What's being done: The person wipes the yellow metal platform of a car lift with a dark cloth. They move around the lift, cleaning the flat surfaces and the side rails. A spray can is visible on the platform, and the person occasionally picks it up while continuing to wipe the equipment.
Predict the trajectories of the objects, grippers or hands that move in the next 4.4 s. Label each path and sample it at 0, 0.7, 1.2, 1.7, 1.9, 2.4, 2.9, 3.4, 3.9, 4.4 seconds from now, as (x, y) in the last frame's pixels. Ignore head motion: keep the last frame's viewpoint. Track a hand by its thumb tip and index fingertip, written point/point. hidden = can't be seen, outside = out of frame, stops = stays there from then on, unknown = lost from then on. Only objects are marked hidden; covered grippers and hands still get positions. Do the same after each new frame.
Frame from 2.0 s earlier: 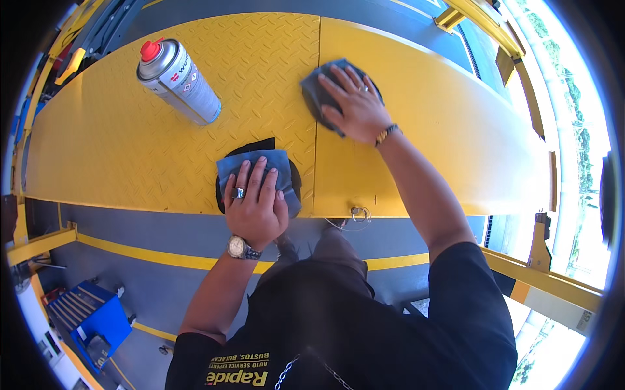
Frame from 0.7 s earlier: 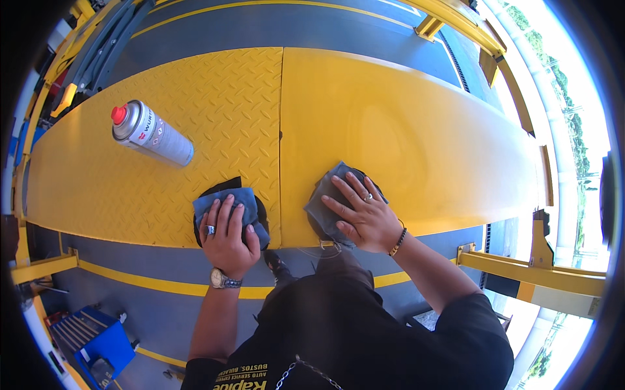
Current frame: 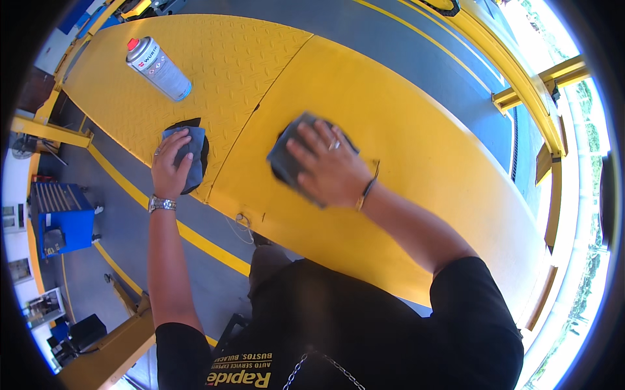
blue-gray and black cloth: (185, 154) (182, 151) (185, 145) (182, 148) (185, 146) (181, 149) (177, 146) (176, 150) (179, 140) (176, 145)
dark gray and black cloth: (311, 157) (316, 234) (427, 101) (420, 99) (421, 105) (370, 244) (434, 135) (409, 253) (452, 145) (419, 275)
left hand: (187, 155)/(187, 140) (188, 152)/(186, 136) (189, 144)/(187, 129) (189, 147)/(186, 132) (191, 144)/(189, 129) (187, 149)/(185, 132) (181, 146)/(179, 129) (179, 149)/(177, 133) (182, 139)/(180, 123) (176, 143)/(175, 128)
right hand: (303, 174)/(294, 142) (315, 267)/(295, 243) (415, 102)/(421, 86) (420, 87)/(427, 76) (413, 95)/(414, 80) (359, 263)/(355, 224) (423, 132)/(439, 114) (394, 265)/(410, 231) (444, 138)/(462, 128) (405, 280)/(427, 256)

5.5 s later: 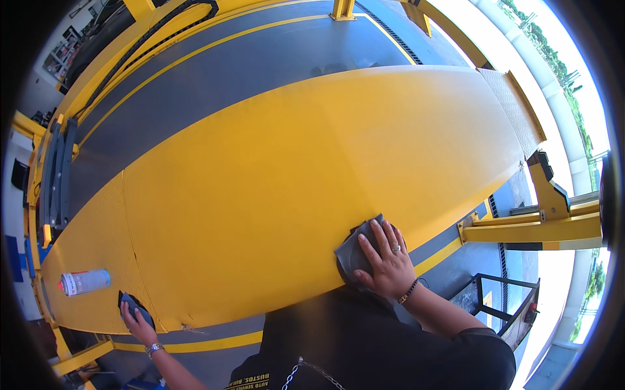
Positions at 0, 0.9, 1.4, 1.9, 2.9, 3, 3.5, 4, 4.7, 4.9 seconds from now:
blue-gray and black cloth: (137, 311) (130, 305) (225, 347) (306, 356) (332, 211) (329, 216) (327, 218) (324, 213) (327, 214) (324, 220)
dark gray and black cloth: (368, 253) (338, 161) (369, 238) (332, 133) (409, 226) (399, 211) (395, 187) (353, 77) (382, 69) (386, 73)
left hand: (134, 309)/(126, 301) (126, 305)/(121, 298) (214, 349)/(209, 346) (296, 355)/(293, 350) (356, 221)/(338, 206) (351, 226)/(335, 211) (345, 230)/(330, 215) (338, 229)/(326, 213) (342, 233)/(329, 215) (339, 236)/(327, 220)
right hand: (358, 270)/(363, 235) (327, 169)/(331, 136) (360, 251)/(362, 216) (322, 140)/(312, 113) (416, 252)/(398, 233) (406, 230)/(383, 212) (398, 208)/(378, 180) (343, 73)/(348, 63) (376, 69)/(377, 57) (386, 103)/(382, 83)

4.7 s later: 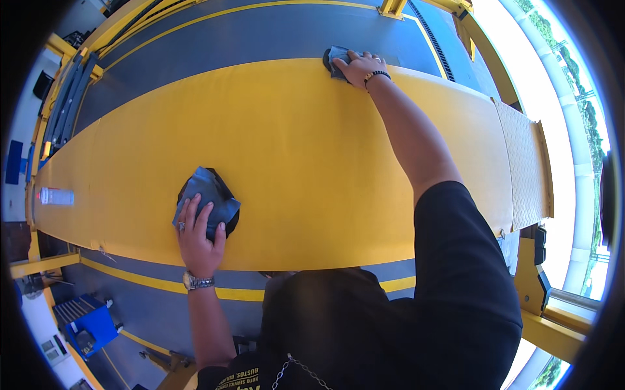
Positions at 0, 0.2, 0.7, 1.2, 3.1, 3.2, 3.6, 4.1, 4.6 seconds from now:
blue-gray and black cloth: (207, 204) (204, 208) (203, 210) (205, 207) (277, 213) (302, 212) (327, 212) (324, 214) (323, 216)
dark gray and black cloth: (349, 64) (341, 69) (336, 73) (352, 177) (396, 226) (398, 225) (406, 161) (398, 82) (448, 209)
left hand: (217, 225)/(209, 205) (215, 228)/(206, 209) (214, 229)/(204, 212) (215, 229)/(206, 210) (286, 224)/(281, 214) (305, 223)/(299, 213) (353, 220)/(340, 205) (344, 229)/(335, 214) (340, 230)/(330, 214)
right hand: (336, 63)/(349, 51) (329, 104)/(337, 80) (313, 61)/(321, 57) (332, 184)/(330, 150) (370, 238)/(380, 204) (371, 237)/(381, 203) (383, 166)/(389, 132) (378, 82)/(380, 60) (437, 233)/(428, 200)

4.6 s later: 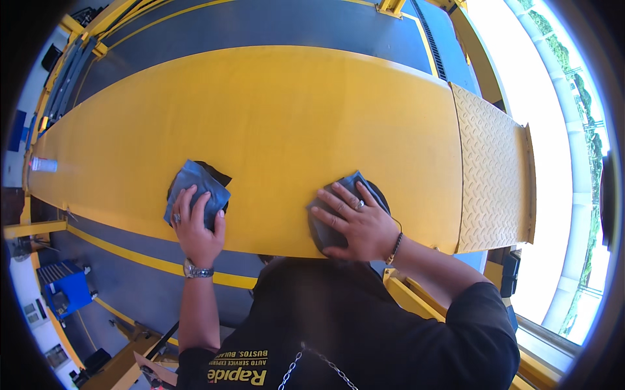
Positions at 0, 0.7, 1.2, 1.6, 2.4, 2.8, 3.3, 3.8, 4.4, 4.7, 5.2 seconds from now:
blue-gray and black cloth: (198, 195) (196, 193) (197, 196) (195, 195) (192, 196) (194, 198) (194, 193) (207, 190) (396, 213) (433, 223) (395, 65)
dark gray and black cloth: (348, 214) (366, 157) (395, 111) (401, 199) (401, 135) (437, 188) (438, 100) (421, 227) (504, 241) (488, 233) (482, 227)
left hand: (216, 212)/(206, 195) (213, 211)/(204, 194) (211, 215)/(202, 198) (210, 211)/(200, 194) (203, 209)/(195, 192) (207, 212)/(197, 197) (205, 209)/(197, 193) (220, 203)/(218, 185) (396, 244)/(413, 231) (425, 251)/(440, 245) (411, 78)/(413, 64)
right hand: (329, 239)/(318, 197) (339, 165)/(353, 126) (367, 109)/(384, 84) (372, 198)/(395, 165) (376, 138)/(394, 107) (414, 187)/(434, 157) (417, 91)/(431, 77) (399, 222)/(417, 200) (508, 255)/(508, 236) (493, 244)/(495, 228) (486, 233)/(489, 222)

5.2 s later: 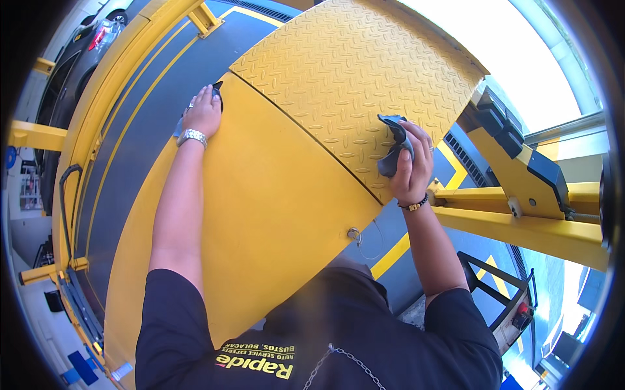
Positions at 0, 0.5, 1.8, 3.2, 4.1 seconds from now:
blue-gray and black cloth: (200, 109) (309, 154) (299, 141) (195, 122) (184, 143)
dark gray and black cloth: (395, 145) (376, 154) (372, 151) (362, 164) (373, 163)
left hand: (219, 101)/(213, 87) (324, 177)/(334, 151) (312, 157)/(315, 131) (204, 108)/(197, 110) (207, 133)/(196, 120)
right hand: (404, 148)/(401, 129) (375, 168)/(377, 147) (347, 161)/(349, 149) (373, 174)/(367, 158) (384, 167)/(375, 151)

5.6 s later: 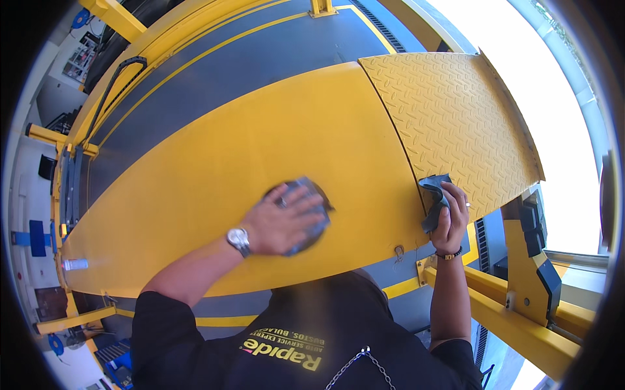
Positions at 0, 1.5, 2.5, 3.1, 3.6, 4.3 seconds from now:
blue-gray and black cloth: (298, 214) (298, 150) (196, 134) (150, 268) (159, 284) (158, 238)
left hand: (293, 220)/(307, 200) (306, 153)/(301, 129) (206, 122)/(199, 115) (161, 256)/(149, 248) (163, 281)/(151, 272) (165, 232)/(154, 225)
right hand: (443, 206)/(440, 190) (443, 197)/(440, 179) (439, 197)/(437, 179) (447, 196)/(442, 179) (440, 194)/(437, 176) (445, 196)/(438, 178)

